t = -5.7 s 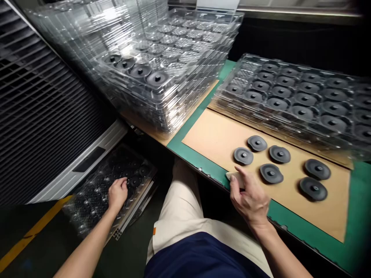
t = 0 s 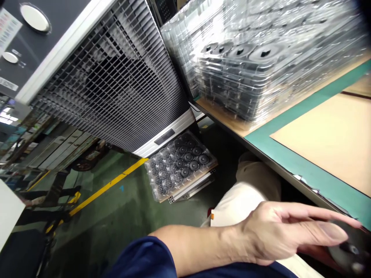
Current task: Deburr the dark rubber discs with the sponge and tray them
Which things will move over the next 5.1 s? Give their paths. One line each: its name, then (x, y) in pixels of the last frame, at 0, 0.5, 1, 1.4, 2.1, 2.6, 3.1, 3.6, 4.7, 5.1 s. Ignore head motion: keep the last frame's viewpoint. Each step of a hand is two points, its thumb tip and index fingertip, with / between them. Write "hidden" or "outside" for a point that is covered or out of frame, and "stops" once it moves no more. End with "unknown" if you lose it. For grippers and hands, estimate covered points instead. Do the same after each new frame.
dark rubber disc: (351, 248) (350, 259) outside outside outside outside outside outside (369, 264) outside
left hand: (369, 251)/(357, 225) (364, 244)/(369, 238) outside outside/(364, 223) outside outside/(356, 211) (356, 248)/outside outside/(365, 225) outside/(367, 234) outside/(370, 239)

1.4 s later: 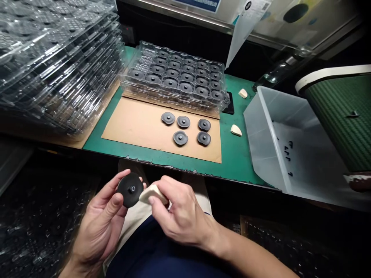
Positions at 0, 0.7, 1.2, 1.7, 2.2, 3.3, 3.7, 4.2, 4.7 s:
dark rubber disc: (130, 189) (134, 205) (125, 186) (135, 211) (136, 188) (138, 193) (145, 192) (148, 192) (164, 185)
cream sponge: (152, 194) (141, 196) (146, 185) (136, 201) (143, 191) (152, 207) (158, 204) (160, 206) (180, 192)
left hand: (126, 190)/(129, 173) (129, 192)/(141, 186) (124, 192)/(117, 173) (128, 192)/(142, 195) (134, 199)/(125, 177) (147, 192)/(141, 173) (143, 182)/(145, 174) (152, 174)/(152, 173) (160, 180)/(162, 190)
right hand: (156, 195)/(156, 200) (150, 198)/(140, 196) (147, 191)/(156, 199) (146, 202)/(136, 199) (145, 195)/(152, 205) (151, 195)/(150, 209) (154, 186)/(157, 201) (156, 189)/(162, 204) (174, 174)/(173, 189)

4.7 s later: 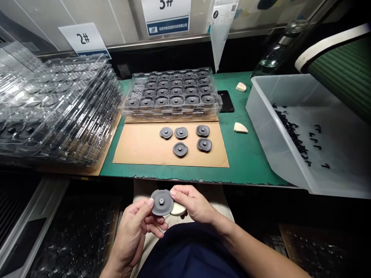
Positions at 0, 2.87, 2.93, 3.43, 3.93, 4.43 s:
dark rubber disc: (166, 133) hidden hidden hidden (142, 191) (140, 197)
cream sponge: (179, 208) hidden hidden hidden (180, 172) (163, 189)
left hand: (156, 198)/(162, 208) (157, 137)/(161, 130) unknown

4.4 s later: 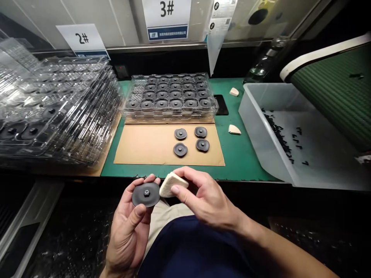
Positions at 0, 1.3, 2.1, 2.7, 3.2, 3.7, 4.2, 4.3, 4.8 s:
dark rubber disc: (146, 195) (149, 199) (150, 198) (153, 199) (158, 201) (158, 202) (161, 207) (161, 214) (162, 210)
cream sponge: (172, 185) (170, 203) (172, 194) (172, 202) (172, 192) (174, 197) (167, 196) (161, 203) (163, 200)
left hand: (142, 200)/(141, 181) (154, 211)/(140, 182) (145, 207)/(143, 180) (141, 192)/(150, 182) (145, 193)/(154, 182) (149, 193)/(158, 184) (151, 193)/(162, 187) (151, 193)/(166, 190) (154, 193)/(167, 194)
right hand: (174, 187)/(171, 185) (174, 203)/(173, 204) (173, 193)/(170, 193) (174, 201)/(180, 206) (176, 200)/(179, 204) (178, 200)/(179, 206) (174, 199)/(170, 202) (171, 203)/(163, 202) (171, 201)/(164, 200)

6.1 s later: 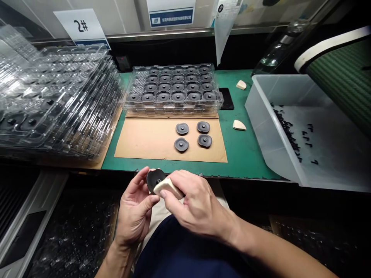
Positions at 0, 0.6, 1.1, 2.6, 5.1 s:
dark rubber disc: (157, 181) (163, 190) (158, 192) (165, 190) hidden
dark rubber disc: (181, 144) (181, 144) (181, 144) (181, 144) (183, 167)
cream sponge: (168, 188) (177, 166) (190, 187) (209, 159) hidden
left hand: (159, 194)/(146, 170) (155, 191)/(157, 173) (172, 191)/(160, 172) (152, 200)/(164, 201) (191, 167)/(181, 156)
right hand: (168, 189)/(180, 196) (181, 174)/(173, 162) (189, 176)/(187, 181) (210, 152)/(208, 156) unknown

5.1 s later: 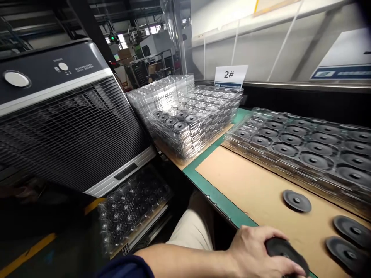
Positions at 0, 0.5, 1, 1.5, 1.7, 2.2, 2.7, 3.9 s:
dark rubber disc: (286, 256) (279, 268) (282, 267) (285, 265) (288, 267) (272, 247) (287, 266) (277, 272)

